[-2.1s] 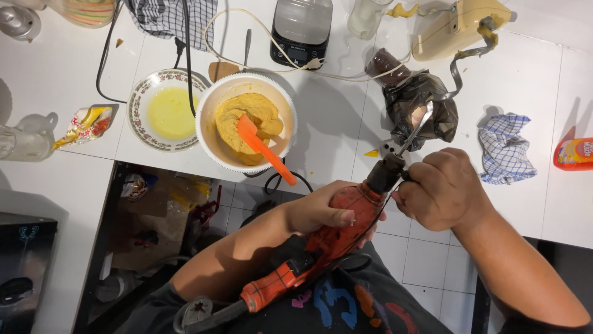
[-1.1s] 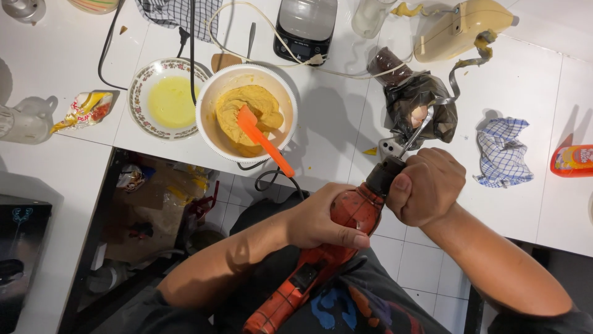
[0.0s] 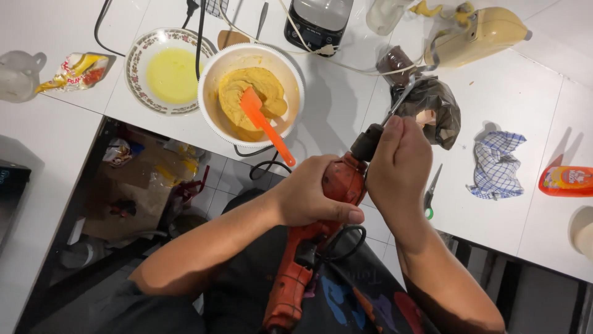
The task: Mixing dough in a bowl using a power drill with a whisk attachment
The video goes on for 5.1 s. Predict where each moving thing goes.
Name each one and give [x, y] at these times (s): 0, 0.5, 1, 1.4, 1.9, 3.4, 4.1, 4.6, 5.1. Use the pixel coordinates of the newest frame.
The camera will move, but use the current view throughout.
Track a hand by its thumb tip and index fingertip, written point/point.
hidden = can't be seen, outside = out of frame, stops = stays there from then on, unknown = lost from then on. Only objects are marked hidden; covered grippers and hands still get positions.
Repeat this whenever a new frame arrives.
red power drill with whisk attachment: [334, 199] [324, 199] [318, 159] [394, 91] [466, 182] [421, 233] [503, 281] [499, 294] [439, 228]
orange spatula: [265, 125] [265, 125] [265, 125] [265, 125] [265, 125] [265, 125] [265, 125] [247, 119] [358, 140]
left hand: [368, 218]/[343, 189] [345, 208]/[335, 189] [282, 152]/[348, 110] [348, 119]/[440, 25] [419, 215]/[586, 106] [360, 258]/[511, 132] [278, 145]/[276, 134] [239, 152]/[232, 139] [339, 179]/[317, 165]
right hand: [401, 119]/[388, 146] [379, 123]/[380, 149] [394, 255]/[404, 266] [403, 237]/[395, 234] [432, 246]/[405, 209] outside/[360, 273] [507, 328]/[499, 246] [507, 284]/[486, 293] [422, 286]/[404, 247]

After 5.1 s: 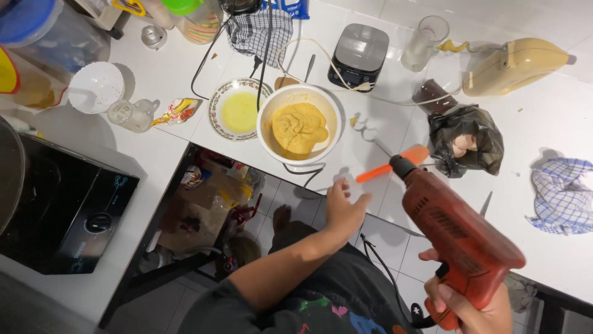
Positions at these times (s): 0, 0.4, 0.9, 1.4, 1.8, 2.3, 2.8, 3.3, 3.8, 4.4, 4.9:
red power drill with whisk attachment: [459, 232] [351, 191] [329, 182] [337, 176] [360, 190] [342, 161] [351, 170] [350, 176] [339, 170] [334, 186] [330, 161]
white mixing bowl with dough: [299, 124] [299, 124] [299, 124] [302, 111] [308, 112] [309, 119] [311, 121] stops
left hand: [369, 193]/[350, 182] [318, 152]/[348, 172] [253, 144]/[256, 154] [269, 126]/[267, 132] [272, 127]/[276, 121] [274, 123]/[272, 122] stops
right hand: [440, 285]/[426, 252] [344, 243]/[346, 231] [302, 224]/[305, 220] [311, 218]/[323, 200] [332, 236]/[337, 224] [324, 207]/[323, 203] [332, 217]/[328, 209] [328, 223]/[327, 212] [319, 220]/[315, 215] [318, 236]/[309, 230] [313, 211]/[309, 206]

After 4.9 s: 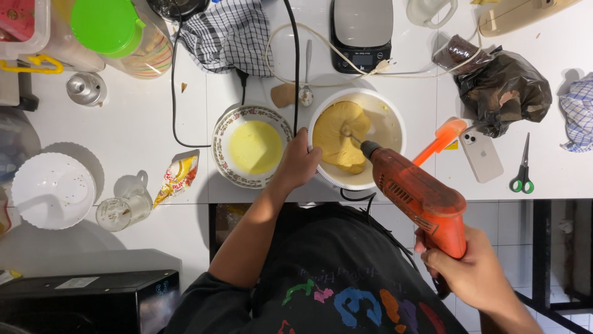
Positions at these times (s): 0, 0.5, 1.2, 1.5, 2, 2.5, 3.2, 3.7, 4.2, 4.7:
red power drill with whisk attachment: [419, 191] [431, 230] [446, 194] [440, 187] [442, 221] [427, 188] [438, 215] [428, 184] [468, 221] [448, 201]
right hand: [431, 257]/[422, 252] [444, 295]/[432, 291] [448, 261]/[436, 258] [446, 256]/[452, 273] [458, 287]/[439, 272] [447, 255]/[438, 251] [459, 280]/[445, 272] [449, 251]/[452, 265] [483, 289]/[475, 293] [469, 271]/[469, 282]

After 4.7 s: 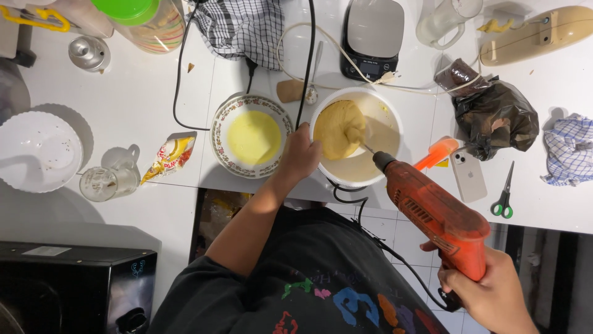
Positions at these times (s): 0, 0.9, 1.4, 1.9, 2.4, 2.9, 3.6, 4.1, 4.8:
red power drill with whisk attachment: [437, 209] [430, 227] [413, 207] [417, 237] [438, 202] [411, 227] [441, 195] [388, 238] [460, 206]
right hand: [450, 278]/[450, 289] [439, 291]/[430, 288] [431, 270]/[422, 263] [439, 293]/[440, 292] [453, 267]/[452, 281] [437, 289]/[442, 287] [451, 261]/[453, 273] [410, 289]/[406, 265] [464, 264]/[446, 242]

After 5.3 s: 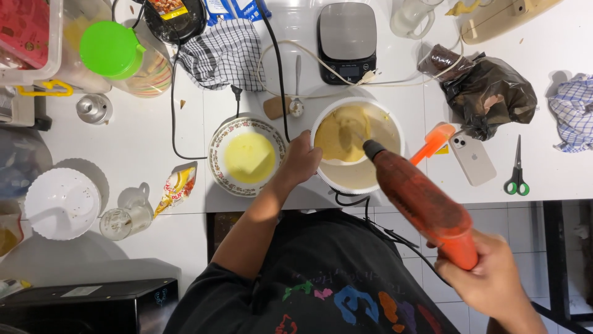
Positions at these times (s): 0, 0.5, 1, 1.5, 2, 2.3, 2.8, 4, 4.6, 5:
red power drill with whisk attachment: [423, 199] [396, 212] [448, 206] [401, 210] [400, 225] [437, 217] [409, 205] [420, 199] [468, 201] [405, 196]
right hand: [443, 261]/[434, 252] [428, 268]/[442, 269] [456, 271]/[444, 261] [433, 272]/[445, 271] [431, 283]/[433, 282] [454, 284]/[439, 276] [436, 269]/[457, 272] [443, 264]/[439, 268] [466, 260]/[458, 241] [430, 256]/[448, 257]

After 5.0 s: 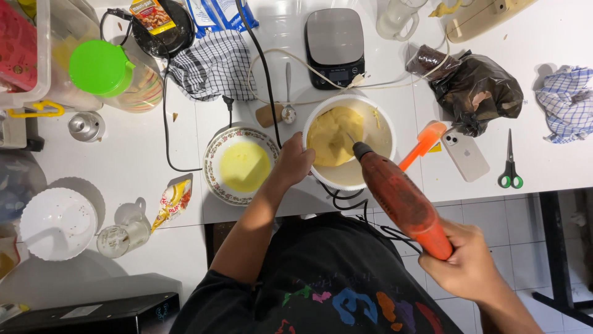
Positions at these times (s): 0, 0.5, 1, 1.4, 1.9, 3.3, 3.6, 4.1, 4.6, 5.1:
red power drill with whisk attachment: [400, 197] [387, 220] [425, 194] [433, 181] [382, 223] [460, 161] [410, 183] [379, 223] [416, 211] [449, 209]
left hand: [308, 153]/[311, 150] [306, 150]/[309, 148] [306, 150]/[310, 148] [304, 148]/[308, 146] [305, 148]/[301, 148] [305, 147]/[304, 147] [305, 148]/[305, 147] [303, 146]/[305, 145] [302, 146]/[299, 146] [303, 145]/[300, 145]
right hand: [428, 256]/[446, 256] [432, 272]/[415, 261] [446, 261]/[433, 253] [446, 249]/[447, 257] [421, 264]/[402, 234] [478, 220]/[456, 195] [442, 244]/[432, 236] [411, 264]/[402, 252] [422, 263]/[422, 258] [452, 255]/[437, 240]

